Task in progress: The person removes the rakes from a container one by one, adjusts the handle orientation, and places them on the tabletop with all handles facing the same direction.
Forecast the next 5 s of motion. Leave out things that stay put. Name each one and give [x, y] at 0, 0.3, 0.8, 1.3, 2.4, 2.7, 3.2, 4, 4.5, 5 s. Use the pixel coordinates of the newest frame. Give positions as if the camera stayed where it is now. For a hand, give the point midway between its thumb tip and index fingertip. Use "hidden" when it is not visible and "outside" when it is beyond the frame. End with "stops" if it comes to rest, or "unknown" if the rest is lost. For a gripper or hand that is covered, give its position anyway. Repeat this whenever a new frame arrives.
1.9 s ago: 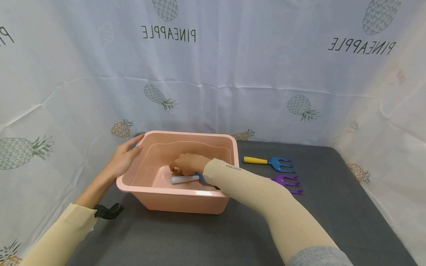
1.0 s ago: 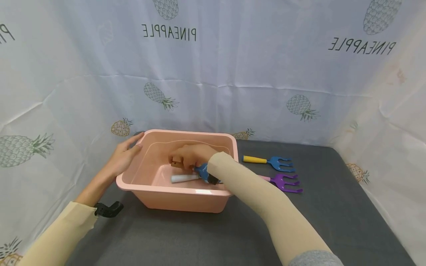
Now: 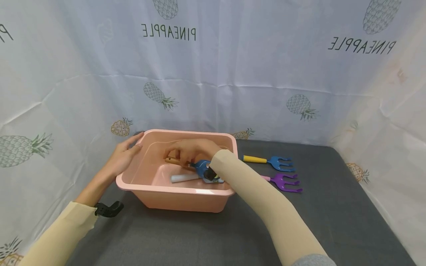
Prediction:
blue hand rake with wooden handle: [190, 165] [188, 159] [188, 151] [199, 144] [254, 154] [268, 158] [279, 171] [279, 197] [277, 204] [276, 205]
right hand: [172, 163] [171, 155] [167, 148] [174, 140] [223, 148] [243, 154] [259, 166] [262, 191] [257, 199] [256, 201]

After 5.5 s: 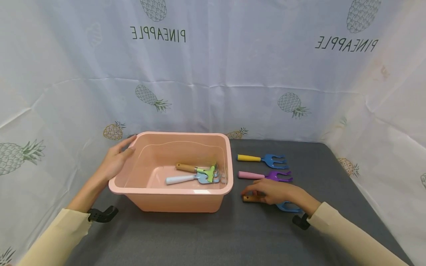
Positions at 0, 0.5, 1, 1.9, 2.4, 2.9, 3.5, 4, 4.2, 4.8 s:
right hand: [251, 200] [249, 200] [249, 200] [253, 182] [237, 159] [210, 147] [182, 147] [176, 156] [178, 159] [174, 167]

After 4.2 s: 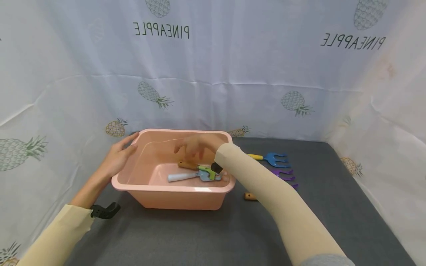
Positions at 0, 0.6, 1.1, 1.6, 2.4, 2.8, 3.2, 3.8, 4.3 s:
green hand rake with wooden handle: [198, 167] [198, 167] [198, 167] [199, 168] [198, 169] [195, 167] [193, 164] [190, 163] [189, 158]
right hand: [181, 157] [176, 165] [180, 169] [181, 168] [179, 168] [177, 165] [176, 162] [171, 163] [170, 157]

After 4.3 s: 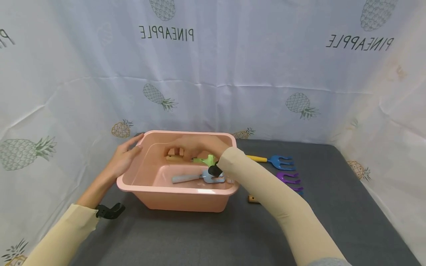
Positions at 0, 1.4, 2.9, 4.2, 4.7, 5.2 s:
green hand rake with wooden handle: [193, 160] [201, 149] [286, 151] [324, 168] [325, 173] [325, 174]
right hand: [174, 158] [177, 149] [266, 148] [310, 165] [312, 169] [309, 170]

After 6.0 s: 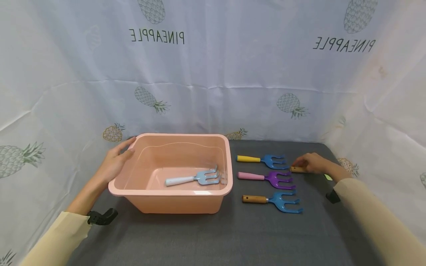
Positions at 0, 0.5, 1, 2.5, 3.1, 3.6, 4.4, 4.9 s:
right hand: [301, 168] [302, 161] [286, 151] [235, 138] [203, 142] [177, 149] [168, 166] [168, 174]

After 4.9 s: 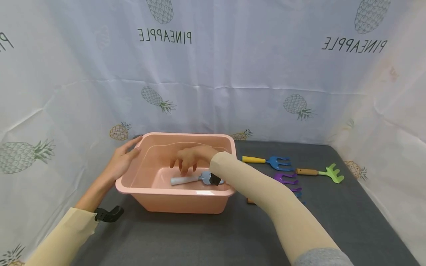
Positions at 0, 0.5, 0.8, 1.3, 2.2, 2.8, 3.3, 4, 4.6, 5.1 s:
pale blue hand rake with white handle: [198, 178] [198, 178] [198, 178] [198, 178] [197, 178] [196, 177] [192, 174] [188, 167] [186, 159] [189, 151]
right hand: [174, 173] [175, 177] [176, 179] [177, 181] [179, 182] [176, 180] [171, 175] [167, 167] [163, 157] [165, 151]

